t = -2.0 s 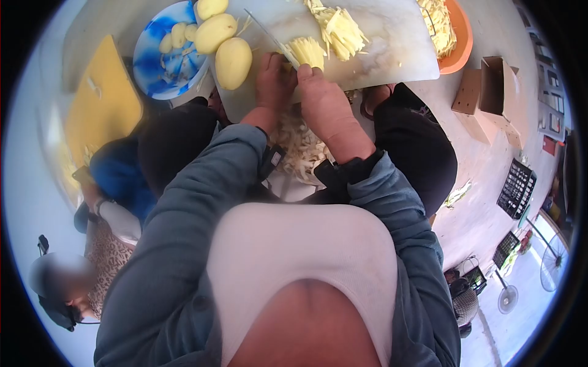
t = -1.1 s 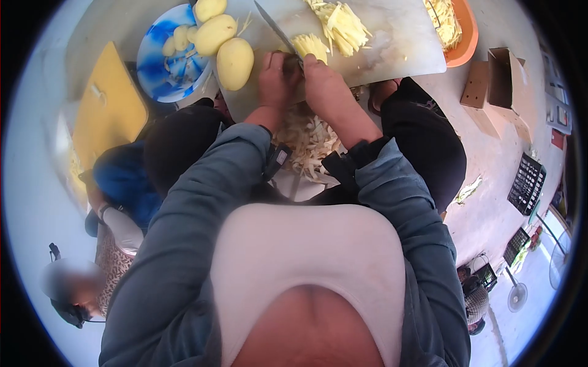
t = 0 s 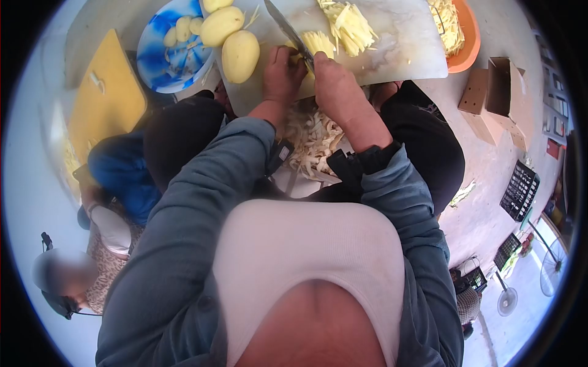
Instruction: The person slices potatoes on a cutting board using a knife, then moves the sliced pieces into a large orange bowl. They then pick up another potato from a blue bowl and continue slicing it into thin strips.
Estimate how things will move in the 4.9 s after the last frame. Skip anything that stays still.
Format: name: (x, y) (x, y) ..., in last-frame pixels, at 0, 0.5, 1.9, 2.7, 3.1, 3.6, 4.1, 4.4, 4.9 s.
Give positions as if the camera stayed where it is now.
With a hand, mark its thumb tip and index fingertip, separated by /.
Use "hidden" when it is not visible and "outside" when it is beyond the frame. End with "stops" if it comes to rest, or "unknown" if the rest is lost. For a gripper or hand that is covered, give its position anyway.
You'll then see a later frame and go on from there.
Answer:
steel cleaver: (289, 31) (287, 33) (301, 33) (297, 38) (291, 37) (287, 36) (294, 32) (287, 36) (284, 37)

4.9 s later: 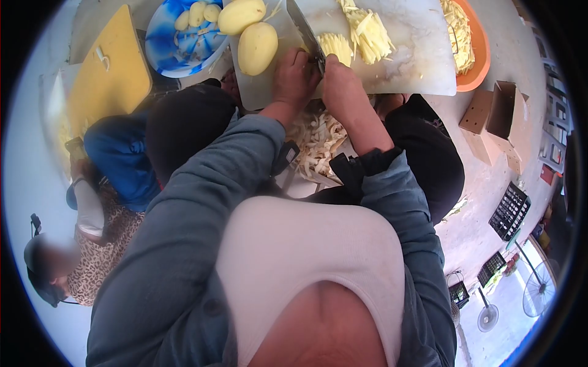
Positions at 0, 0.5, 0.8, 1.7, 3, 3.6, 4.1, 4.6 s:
steel cleaver: (307, 35) (320, 33) (313, 34) (326, 31) (318, 36) (318, 37) (310, 37) (301, 34)
left hand: (315, 67)/(312, 60) (311, 66)/(310, 60) (310, 66)/(308, 60) (305, 66)/(306, 58) (309, 67)/(298, 64) (309, 57)/(299, 59) stops
right hand: (331, 75)/(330, 70) (335, 71)/(336, 65) (329, 75)/(335, 68) (336, 66)/(341, 60) (334, 74)/(337, 67) (334, 75)/(337, 69) (333, 79)/(332, 70) (325, 83)/(327, 72)

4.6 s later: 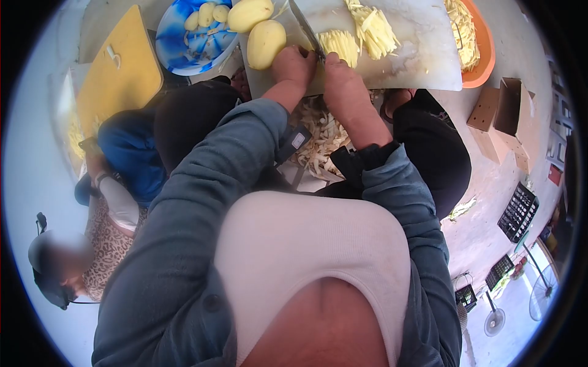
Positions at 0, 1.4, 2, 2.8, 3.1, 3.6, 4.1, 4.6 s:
steel cleaver: (307, 30) (308, 20) (322, 35) (343, 19) (355, 8) (379, 4) (382, 15) (457, 9)
small bunch of sliced potato: (338, 47) (341, 45) (348, 48) (370, 23) (377, 12) (399, 15) (398, 13) (475, 17)
pile of potato strips: (377, 32) (377, 32) (377, 32) (382, 28) (384, 17) (401, 19) (400, 20) (471, 20)
left hand: (313, 53)/(305, 56) (315, 50)/(306, 54) (315, 62)/(311, 51) (343, 72)/(344, 63) (357, 71)/(360, 64) (362, 71)/(365, 63) (365, 71)/(367, 65) (376, 80)/(377, 74)
right hand: (332, 77)/(333, 67) (332, 67)/(333, 60) (342, 77)/(342, 74) (370, 58)/(373, 51) (380, 42)/(385, 37) (393, 38)/(397, 36) (404, 54)/(405, 48) (462, 39)/(463, 34)

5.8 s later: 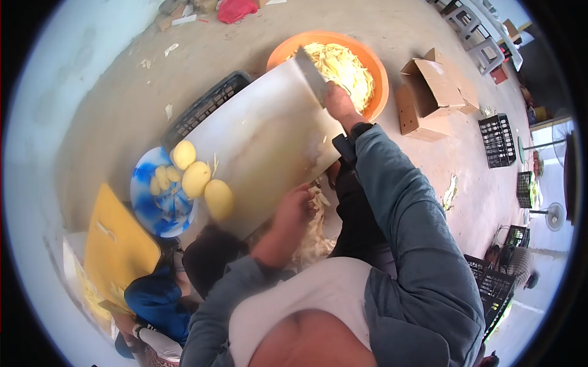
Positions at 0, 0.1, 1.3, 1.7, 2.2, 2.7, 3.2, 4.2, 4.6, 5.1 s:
steel cleaver: (312, 76) (303, 85) (251, 143) (250, 149) stops
single potato strip: (281, 74) (281, 74) (281, 74) (278, 112) (318, 99) (351, 89) hidden hidden hidden hidden
left hand: (309, 192)/(308, 185) (308, 193)/(308, 185) (300, 195)/(298, 186) (301, 191)/(300, 181) (290, 194)/(289, 185) (286, 187)/(285, 182) (277, 182)/(274, 173) (278, 184)/(277, 171) stops
right hand: (328, 92)/(328, 90) (321, 98)/(321, 95) (267, 157)/(268, 159) (276, 140)/(269, 133) (290, 121)/(284, 119) (357, 84)/(357, 83) (350, 86)/(355, 75) (323, 91)/(312, 89) (349, 95)/(336, 89) (354, 95)/(351, 92)

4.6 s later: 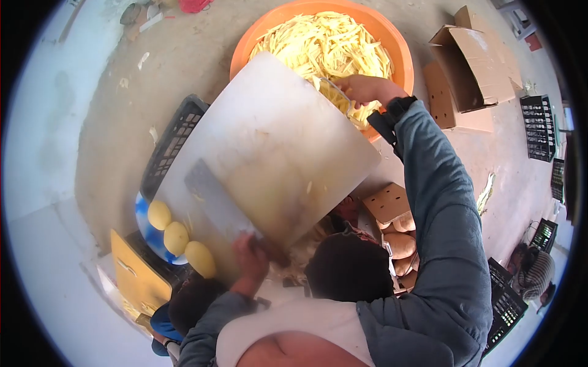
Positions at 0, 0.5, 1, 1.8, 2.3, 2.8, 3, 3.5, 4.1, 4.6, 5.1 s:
steel cleaver: (221, 202) (221, 202) (221, 202) (221, 202) (223, 202) (171, 219) (198, 238) (214, 259) (208, 261) (207, 255) (206, 251)
large peeled potato: (200, 260) (200, 260) (200, 260) (197, 256) (214, 251) (222, 259) (225, 257) (219, 248) (222, 241) (220, 245) (219, 245)
left hand: (256, 247)/(250, 234) (258, 248)/(250, 234) (254, 291)/(245, 278) (208, 260)/(184, 254) (229, 260)/(201, 247) (234, 262)/(204, 251) (228, 257)/(208, 250) (211, 244)/(201, 245) (215, 239)/(205, 236) (215, 243)/(203, 240) (216, 244)/(203, 240)
right hand: (352, 97)/(333, 87) (350, 119)/(346, 112) (280, 258)/(265, 237) (252, 266)/(244, 243) (256, 251)/(260, 227) (231, 296)/(226, 284) (234, 300)/(231, 291) (254, 292)/(245, 284) (257, 300)/(251, 294) (256, 293)/(251, 288) (254, 288)/(250, 284)

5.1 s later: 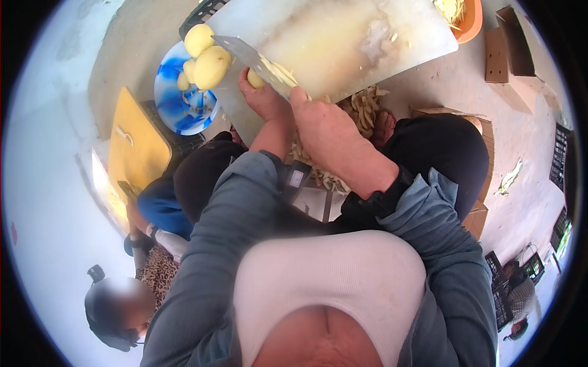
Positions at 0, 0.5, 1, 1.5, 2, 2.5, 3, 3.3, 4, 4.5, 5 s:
right hand: (310, 119)/(308, 110) (303, 106)/(304, 98) (303, 104)/(304, 96) (318, 131)/(316, 118) (315, 124)/(313, 112) (301, 98)/(303, 92) (312, 126)/(314, 114) (317, 132)/(316, 119) (303, 110)/(303, 100) (301, 104)/(302, 95) (315, 133)/(315, 121)

